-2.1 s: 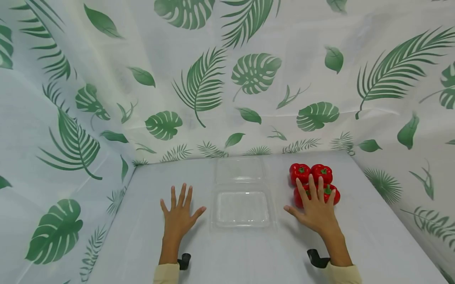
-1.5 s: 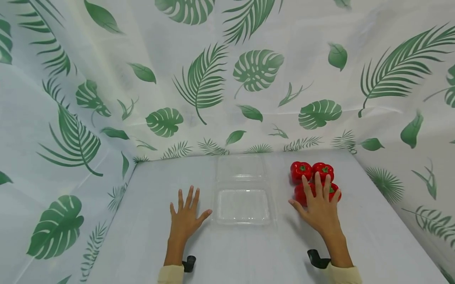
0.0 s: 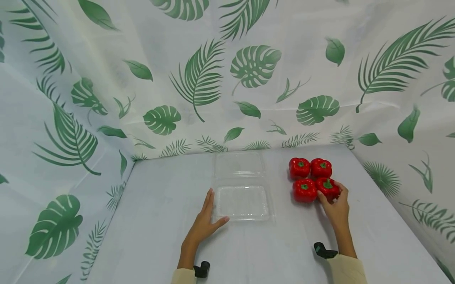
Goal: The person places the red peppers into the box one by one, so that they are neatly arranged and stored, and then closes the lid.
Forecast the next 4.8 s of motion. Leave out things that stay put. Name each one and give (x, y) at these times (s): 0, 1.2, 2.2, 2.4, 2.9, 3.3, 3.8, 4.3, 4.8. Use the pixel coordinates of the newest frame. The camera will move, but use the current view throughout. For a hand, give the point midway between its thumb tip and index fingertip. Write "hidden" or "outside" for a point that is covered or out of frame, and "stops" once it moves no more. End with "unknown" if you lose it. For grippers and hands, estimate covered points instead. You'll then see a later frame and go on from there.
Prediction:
red bell pepper: (328, 189) (339, 186) (299, 177) (288, 179) (266, 181) (252, 186) (241, 194) (238, 195) (237, 196)
right hand: (334, 186) (348, 184) (311, 172) (298, 175) (274, 178) (258, 185) (246, 193) (242, 193) (248, 193)

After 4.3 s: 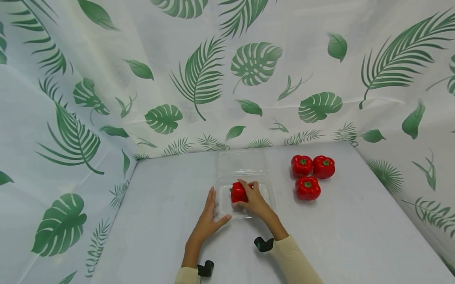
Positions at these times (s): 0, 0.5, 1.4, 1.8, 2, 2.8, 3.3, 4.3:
red bell pepper: (240, 193) (239, 194) (236, 191) (233, 189) (232, 188) stops

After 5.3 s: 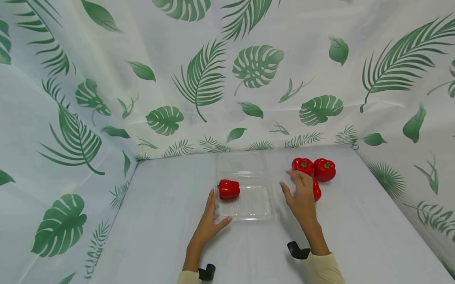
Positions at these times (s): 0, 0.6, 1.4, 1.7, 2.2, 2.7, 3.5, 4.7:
red bell pepper: (314, 190) (309, 189) (313, 188) (314, 188) (306, 186) (303, 186) (287, 182) (264, 183)
right hand: (291, 179) (317, 186) (320, 188) (321, 187) (316, 184) (311, 183) (296, 180) (271, 183)

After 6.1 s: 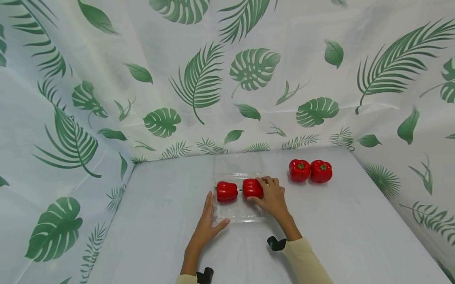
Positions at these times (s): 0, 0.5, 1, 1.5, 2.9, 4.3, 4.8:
right hand: (260, 188) (260, 188) (261, 189) (261, 189) (267, 182) (328, 177) (327, 176)

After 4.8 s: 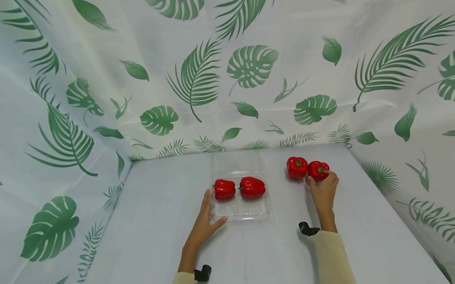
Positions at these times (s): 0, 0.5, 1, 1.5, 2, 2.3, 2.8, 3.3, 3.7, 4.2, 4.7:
red bell pepper: (318, 170) (319, 173) (322, 175) (323, 176) (320, 177) (319, 178) (317, 178) (302, 181) (282, 182) (266, 187) (239, 197)
right hand: (325, 174) (327, 174) (330, 176) (331, 176) (328, 175) (326, 175) (325, 176) (309, 178) (290, 180) (271, 185) (245, 197)

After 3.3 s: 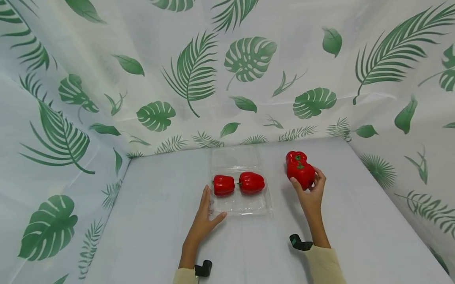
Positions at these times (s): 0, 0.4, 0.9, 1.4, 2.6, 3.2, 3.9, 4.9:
red bell pepper: (301, 175) (281, 177) (265, 182) (238, 193) (228, 199) stops
right hand: (309, 172) (289, 175) (270, 180) (245, 192) (235, 197) stops

